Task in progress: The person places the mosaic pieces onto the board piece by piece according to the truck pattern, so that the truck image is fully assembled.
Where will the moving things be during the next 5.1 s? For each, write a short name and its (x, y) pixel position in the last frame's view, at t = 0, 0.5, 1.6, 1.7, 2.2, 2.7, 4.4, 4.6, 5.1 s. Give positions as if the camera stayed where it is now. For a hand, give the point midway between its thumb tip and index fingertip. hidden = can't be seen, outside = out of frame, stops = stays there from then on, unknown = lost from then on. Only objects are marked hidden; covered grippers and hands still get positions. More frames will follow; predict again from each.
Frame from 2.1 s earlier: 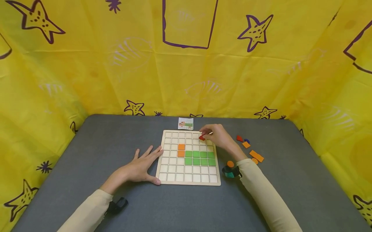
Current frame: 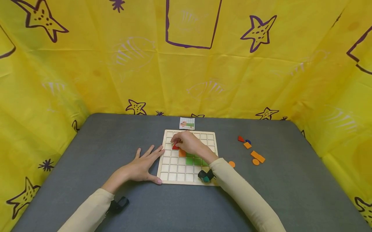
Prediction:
right hand: (171, 145) (171, 146) (183, 140) (185, 138) (198, 133) (212, 133) (238, 136) stops

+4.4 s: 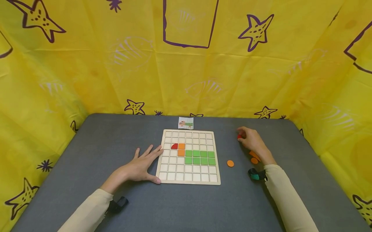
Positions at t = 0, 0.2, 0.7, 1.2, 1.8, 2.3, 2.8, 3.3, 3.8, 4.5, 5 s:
red quarter-circle mosaic piece: (239, 137) (239, 137) (238, 135) (232, 133) (224, 134) (216, 134) (206, 137) (199, 138) (194, 140) (185, 141) (176, 145)
right hand: (237, 135) (237, 134) (236, 133) (231, 131) (223, 132) (215, 132) (205, 135) (198, 136) (193, 137) (184, 138) (173, 143)

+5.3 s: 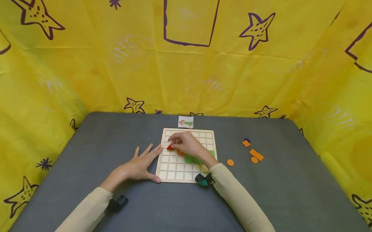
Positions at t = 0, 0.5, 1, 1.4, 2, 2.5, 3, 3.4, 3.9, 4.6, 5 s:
right hand: (167, 145) (163, 148) (163, 149) (163, 148) (173, 144) (190, 140) (199, 140) (205, 140) (214, 139) (229, 139) (239, 141)

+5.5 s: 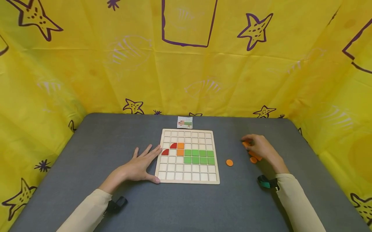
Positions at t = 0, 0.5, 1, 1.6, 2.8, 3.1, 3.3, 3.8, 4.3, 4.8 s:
orange square mosaic piece: (246, 144) (247, 145) (248, 145) (243, 145) (221, 145) (216, 144) (212, 145) (204, 149) (193, 153) (186, 154)
right hand: (243, 145) (244, 144) (245, 145) (241, 142) (218, 142) (213, 141) (209, 142) (202, 146) (189, 151) (182, 151)

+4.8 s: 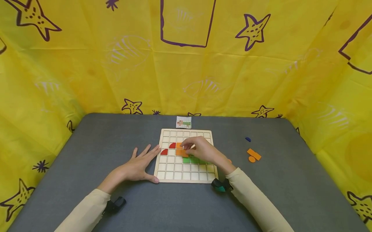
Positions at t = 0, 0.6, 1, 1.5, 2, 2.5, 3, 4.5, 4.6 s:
orange square mosaic piece: (185, 153) (179, 158) stops
right hand: (181, 151) (174, 156) (174, 157) (174, 157) (174, 158) (184, 147) (197, 143) (231, 142) (235, 143)

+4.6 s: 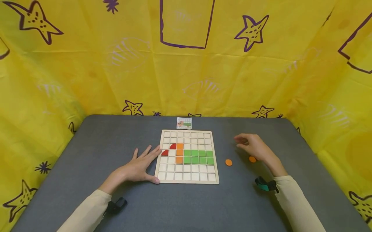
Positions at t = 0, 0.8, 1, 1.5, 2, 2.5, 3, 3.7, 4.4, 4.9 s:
orange square mosaic piece: hidden hidden (256, 156) (256, 156) (256, 156) (255, 156) (252, 152) (235, 150) (215, 149) (200, 152)
right hand: (235, 143) (248, 152) (251, 154) (253, 156) (255, 154) (254, 153) (252, 149) (235, 148) (212, 147) (197, 150)

